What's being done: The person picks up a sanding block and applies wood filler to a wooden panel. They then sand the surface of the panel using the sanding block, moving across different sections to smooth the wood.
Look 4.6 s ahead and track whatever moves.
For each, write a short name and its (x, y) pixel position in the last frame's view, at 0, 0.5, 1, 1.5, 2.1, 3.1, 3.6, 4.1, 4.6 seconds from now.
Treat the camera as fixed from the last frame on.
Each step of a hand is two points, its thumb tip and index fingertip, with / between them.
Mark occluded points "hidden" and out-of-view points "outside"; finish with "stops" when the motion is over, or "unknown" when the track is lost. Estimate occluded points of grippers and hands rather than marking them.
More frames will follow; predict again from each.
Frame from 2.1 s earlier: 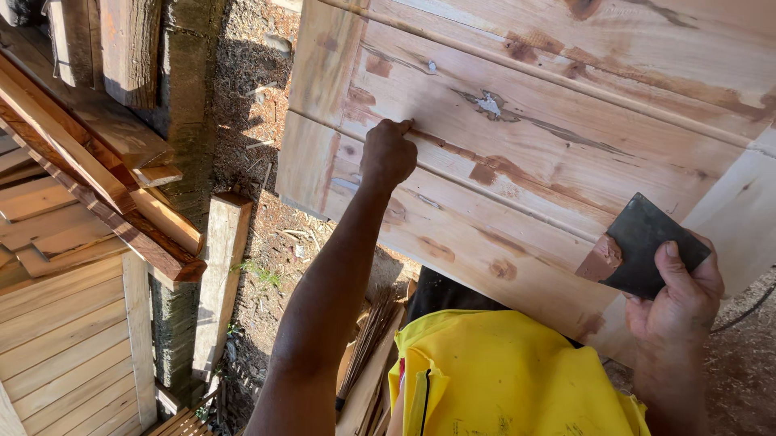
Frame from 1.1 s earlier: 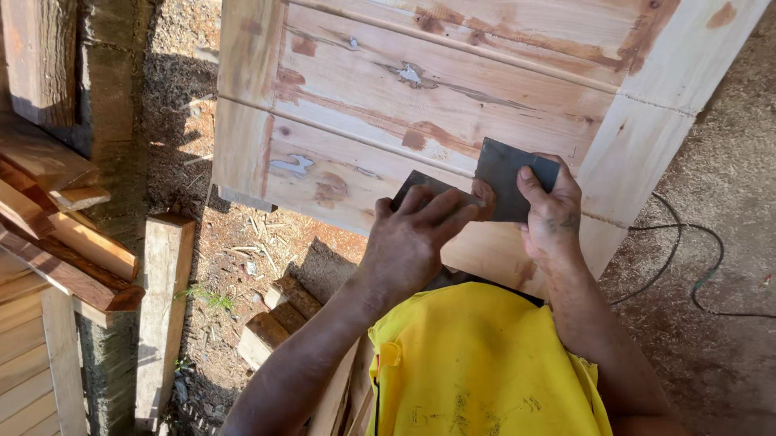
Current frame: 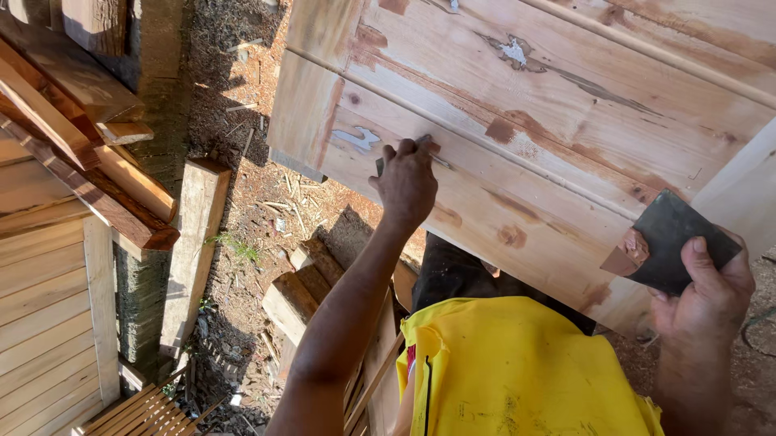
dark metal scraper plate with filler blob: (671, 245) (656, 231) (614, 203) (606, 193) (610, 191) (602, 195) (602, 193) (586, 180) (550, 185)
small metal scraper plate: (406, 155) (356, 144) (341, 118) (310, 124) (322, 115) (340, 119) (344, 102) (349, 120) (460, 213)
left hand: (427, 162)/(432, 152) (384, 161)/(384, 143) (362, 149)/(369, 132) (338, 130)/(343, 120) (354, 129)/(355, 113) (356, 123)/(357, 106) (365, 131)/(371, 108) (373, 122)/(375, 115) (480, 247)/(492, 216)
right hand: (697, 240)/(695, 242) (684, 224)/(680, 228) (635, 202)/(637, 202) (629, 193)/(632, 191) (633, 188)/(636, 187) (623, 183)/(626, 185) (623, 187)/(625, 183) (605, 170)/(606, 171) (573, 172)/(573, 162)

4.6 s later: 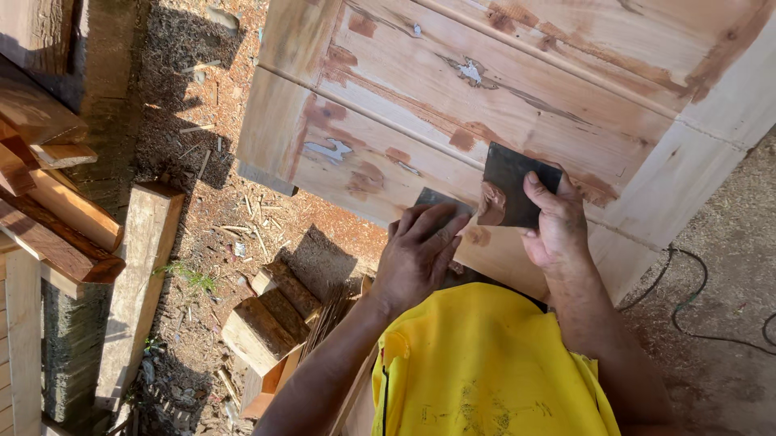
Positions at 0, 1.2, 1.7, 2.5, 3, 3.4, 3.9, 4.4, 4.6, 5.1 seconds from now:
dark metal scraper plate with filler blob: (515, 188) (472, 206) (469, 216) (472, 221) (487, 216) (517, 212) (542, 209) (541, 210) (541, 212) (537, 222)
small metal scraper plate: (441, 210) (320, 164) (333, 153) (306, 153) (297, 154) (284, 142) (322, 144) (325, 157) (324, 162) (345, 170)
left hand: (460, 241)/(470, 212) (350, 183)/(349, 162) (350, 176)/(356, 157) (325, 176)/(330, 160) (322, 156)/(323, 147) (294, 140)/(298, 142) (335, 141)/(336, 143) (351, 171)/(353, 158) (344, 173)/(347, 162) (363, 168)/(366, 163)
right hand: (535, 175)/(534, 168) (487, 198)/(489, 189) (486, 211)/(487, 203) (487, 217)/(488, 212) (504, 206)/(505, 202) (537, 203)/(535, 200) (560, 195)/(559, 189) (560, 202)/(558, 198) (560, 204)/(559, 198) (556, 216)/(554, 208)

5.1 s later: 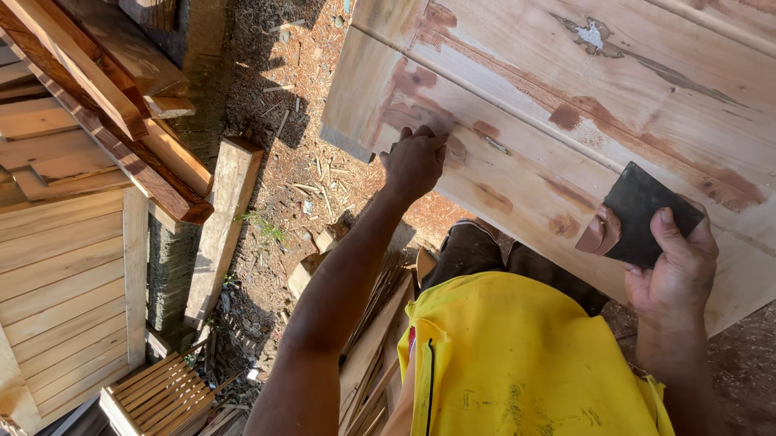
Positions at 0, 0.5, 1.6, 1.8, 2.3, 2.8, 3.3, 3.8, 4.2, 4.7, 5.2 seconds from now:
dark metal scraper plate with filler blob: (639, 217) (669, 232) (680, 252) (693, 261) (712, 268) (713, 277) (720, 281) (684, 284) (648, 273) (631, 278) (766, 280)
small metal scraper plate: (418, 143) (417, 170) (422, 170) (460, 158) (461, 144) (467, 157) (461, 143) (621, 293) (564, 265) (547, 276) (553, 211)
left hand: (438, 143)/(441, 136) (439, 176)/(442, 161) (444, 175)/(445, 174) (487, 173)/(489, 157) (480, 169)/(487, 153) (480, 180)/(491, 163) (480, 159)/(481, 150) (609, 336)/(647, 321) (602, 326)/(612, 312) (560, 323)/(585, 302) (582, 252)/(592, 226)
right hand: (666, 212)/(664, 202) (696, 235)/(693, 228) (710, 255)/(706, 245) (722, 269)/(718, 252) (743, 278)/(740, 265) (746, 280)/(739, 271) (757, 282)/(753, 264) (712, 282)/(703, 263) (668, 269)/(674, 259) (663, 277)/(654, 263) outside

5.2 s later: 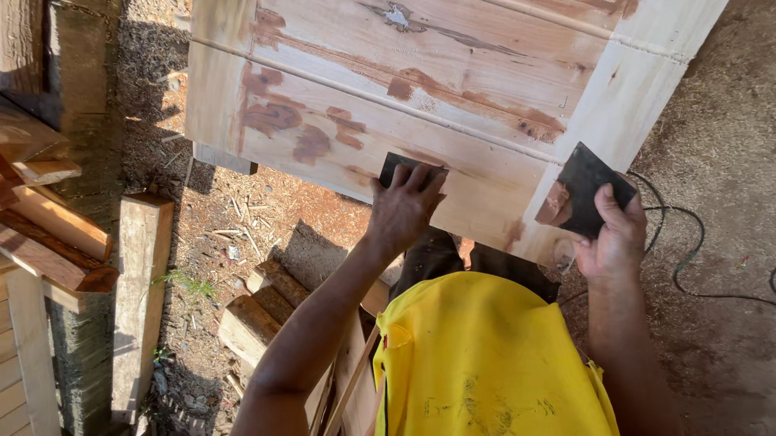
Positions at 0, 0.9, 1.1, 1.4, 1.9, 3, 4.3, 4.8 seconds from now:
dark metal scraper plate with filler blob: (584, 191) (640, 215) (632, 225) (630, 229) (650, 215) (726, 239) (663, 167) (648, 182)
small metal scraper plate: (411, 173) (407, 162) (374, 142) (351, 132) (442, 172) (494, 188) (615, 216) (612, 267)
left hand: (445, 205)/(447, 180) (432, 175)/(435, 164) (401, 161)/(405, 145) (375, 136)/(375, 126) (467, 188)/(470, 172) (522, 210)/(520, 199) (640, 245)/(634, 219) (676, 279)/(659, 257)
right hand: (605, 188)/(603, 177) (666, 209)/(657, 203) (657, 223)/(650, 221) (653, 223)/(648, 217) (685, 215)/(679, 208) (762, 245)/(749, 233) (684, 150)/(664, 139) (659, 162)/(646, 150)

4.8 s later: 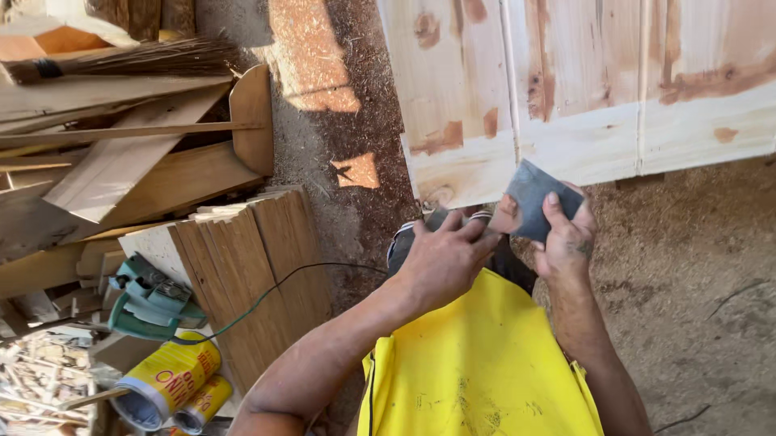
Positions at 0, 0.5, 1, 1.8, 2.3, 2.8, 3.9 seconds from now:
dark metal scraper plate with filler blob: (535, 202) (585, 180) (679, 106) (651, 103) (653, 105) (635, 109) (617, 229)
small metal scraper plate: (455, 223) (420, 235) (437, 207) (432, 231) (418, 220) (437, 222) (398, 221)
left hand: (477, 263)/(484, 244) (434, 253)/(417, 223) (462, 203)/(443, 191) (462, 223)/(441, 201) (448, 216)/(430, 198) (458, 216)/(440, 195) (409, 242)/(414, 208)
right hand: (557, 194)/(559, 183) (600, 166)/(596, 151) (689, 86)/(678, 80) (660, 79)/(649, 75) (659, 82)/(648, 79) (637, 88)/(628, 83) (636, 216)/(637, 212)

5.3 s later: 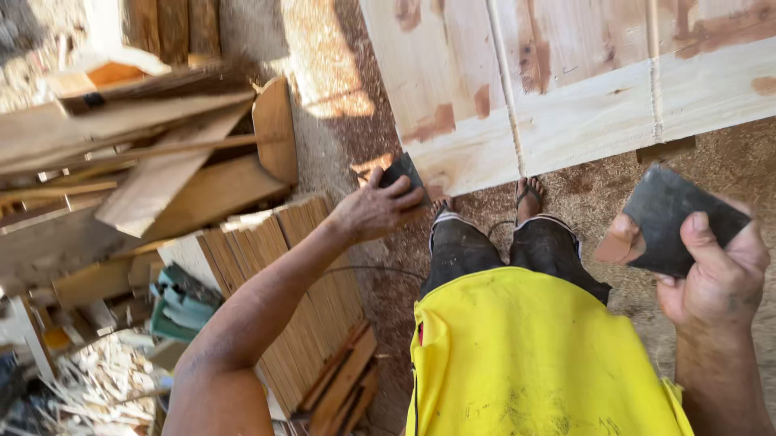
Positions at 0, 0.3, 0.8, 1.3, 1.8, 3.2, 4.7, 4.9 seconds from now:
dark metal scraper plate with filler blob: (669, 224) (623, 260) (594, 166) outside outside (681, 219) (482, 210) (480, 194)
small metal scraper plate: (404, 180) (400, 162) (391, 208) (429, 197) (432, 190) (399, 174) (395, 236) (407, 234)
left hand: (393, 215)/(426, 204) (380, 206)/(413, 198) (393, 219)/(397, 194) (440, 204)/(417, 189) (453, 190)/(427, 178) (390, 216)/(421, 202) (384, 271)/(419, 239) (400, 269)/(434, 239)
right hand: (699, 213)/(699, 209) (646, 260)/(647, 258) (623, 154)/(623, 145) outside outside (710, 214)/(699, 218) (495, 198)/(497, 185) (498, 181)/(505, 170)

